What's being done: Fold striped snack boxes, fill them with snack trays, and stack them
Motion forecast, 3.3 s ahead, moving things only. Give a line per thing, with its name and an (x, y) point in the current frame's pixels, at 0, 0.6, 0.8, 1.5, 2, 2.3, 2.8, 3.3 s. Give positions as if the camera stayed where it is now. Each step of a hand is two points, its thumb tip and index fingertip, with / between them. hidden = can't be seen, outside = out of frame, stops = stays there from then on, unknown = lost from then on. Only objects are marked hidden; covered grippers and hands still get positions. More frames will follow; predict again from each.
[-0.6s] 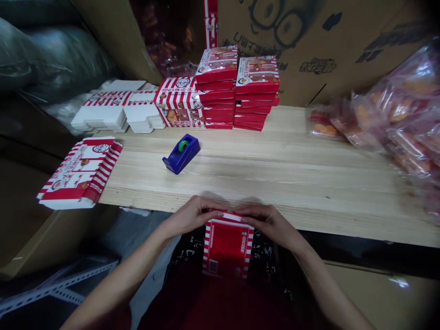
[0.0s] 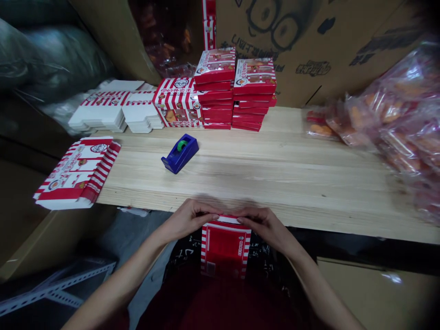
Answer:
left hand: (220, 218)/(228, 214) (214, 236)/(228, 217) (213, 231)/(227, 215) (222, 230)/(234, 216) (225, 226)/(229, 213) (218, 228)/(221, 219) (172, 154)/(168, 160) (166, 155)/(164, 162)
right hand: (238, 219)/(229, 215) (246, 242)/(235, 219) (245, 236)/(235, 216) (244, 234)/(236, 213) (245, 229)/(237, 218) (237, 230)/(229, 219) (239, 232)/(229, 224) (244, 235)/(234, 226)

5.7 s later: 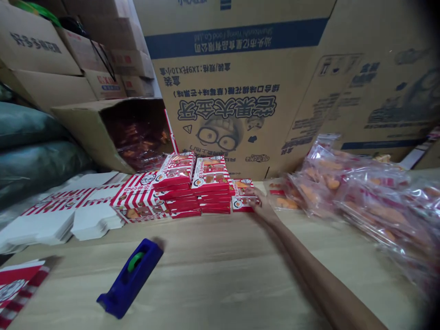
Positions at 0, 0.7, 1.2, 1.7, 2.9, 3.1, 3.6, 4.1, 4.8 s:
red and white striped snack box: (15, 286) outside (170, 282) (249, 329) (257, 314) (233, 298) outside outside outside

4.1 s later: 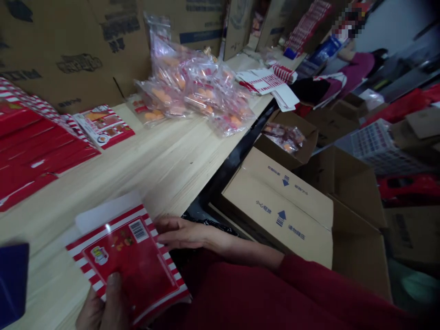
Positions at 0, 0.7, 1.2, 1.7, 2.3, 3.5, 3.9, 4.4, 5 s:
red and white striped snack box: (127, 264) (143, 278) (153, 278) (159, 289) (160, 283) (161, 289) (158, 286) (161, 280) (164, 284)
right hand: (156, 243)/(144, 232) (149, 242)/(139, 230) (162, 245)/(150, 234) (153, 234)/(151, 233) (142, 231)/(134, 225) (149, 237)/(148, 241) (142, 240)/(134, 243) (139, 234)/(137, 237) (145, 241)/(150, 240)

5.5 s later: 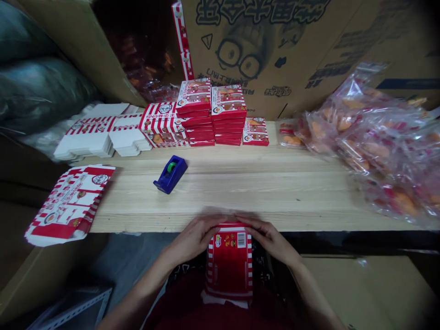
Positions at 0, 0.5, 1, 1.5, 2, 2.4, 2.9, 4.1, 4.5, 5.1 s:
red and white striped snack box: (229, 260) (234, 276) (234, 248) (230, 245) (197, 213) hidden hidden hidden (241, 199) (239, 199)
snack tray in clear wrapper: (393, 200) (393, 200) hidden hidden hidden hidden hidden outside (352, 182) (296, 171)
left hand: (220, 229)/(232, 218) (225, 221)/(231, 213) (185, 182)/(174, 169) (159, 173)/(159, 173) (154, 187)/(153, 195) (227, 187)/(212, 165) (229, 189)/(218, 172) unknown
right hand: (246, 228)/(237, 218) (244, 224)/(233, 217) (260, 220)/(253, 213) (267, 208)/(264, 199) (254, 193)/(251, 184) (245, 204)/(236, 193) (255, 207)/(251, 202) (360, 186)/(383, 176) (303, 190)/(307, 182) (295, 190)/(288, 176)

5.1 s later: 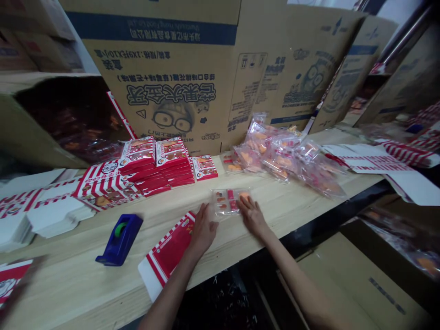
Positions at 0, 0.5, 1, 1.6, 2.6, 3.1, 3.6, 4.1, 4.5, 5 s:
red and white striped snack box: (172, 251) (172, 251) (160, 265) (177, 260) (154, 265) (167, 260) (163, 261) (159, 266) (163, 264) (167, 311)
snack tray in clear wrapper: (232, 201) (220, 207) (94, 305) (116, 325) (151, 241) (180, 243) (177, 247) (175, 247) (177, 251) (179, 261)
left hand: (217, 223)/(210, 205) (209, 218)/(203, 197) (70, 329)/(68, 318) outside/(111, 321) (144, 275)/(155, 256) (166, 265)/(173, 245) (162, 252)/(166, 254) (158, 256)/(166, 240) (160, 248)/(166, 238) (163, 262)/(170, 240)
right hand: (246, 212)/(237, 202) (239, 201)/(233, 200) (184, 263)/(167, 227) (191, 279)/(162, 245) (173, 276)/(173, 231) (203, 241)/(205, 220) (192, 236)/(197, 238) (195, 233)/(192, 234) (195, 238)/(187, 229) (193, 251)/(187, 236)

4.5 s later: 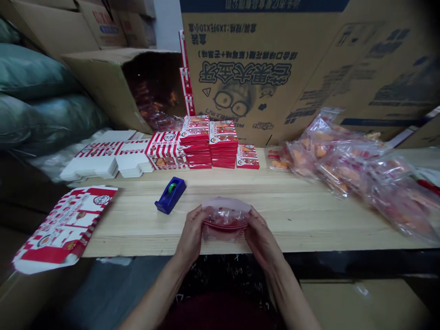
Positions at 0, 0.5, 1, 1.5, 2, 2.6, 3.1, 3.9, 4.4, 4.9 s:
red and white striped snack box: (225, 220) (226, 254) (225, 285) (224, 282) (226, 283) (225, 281) (224, 283) (239, 240) (221, 222) (217, 224)
left hand: (213, 209)/(217, 203) (213, 220)/(218, 206) (213, 249)/(219, 246) (217, 244)/(222, 239) (222, 243)/(229, 239) (218, 243)/(229, 243) (213, 255)/(227, 246) (163, 197)/(160, 200) (165, 196)/(162, 202) (158, 209)/(155, 217)
right hand: (244, 212)/(235, 202) (240, 222)/(235, 208) (241, 246)/(239, 247) (237, 249)/(231, 240) (234, 246)/(226, 240) (235, 245)/(226, 239) (237, 261)/(226, 244) (255, 227)/(249, 220) (236, 216)/(226, 206) (234, 217)/(225, 209)

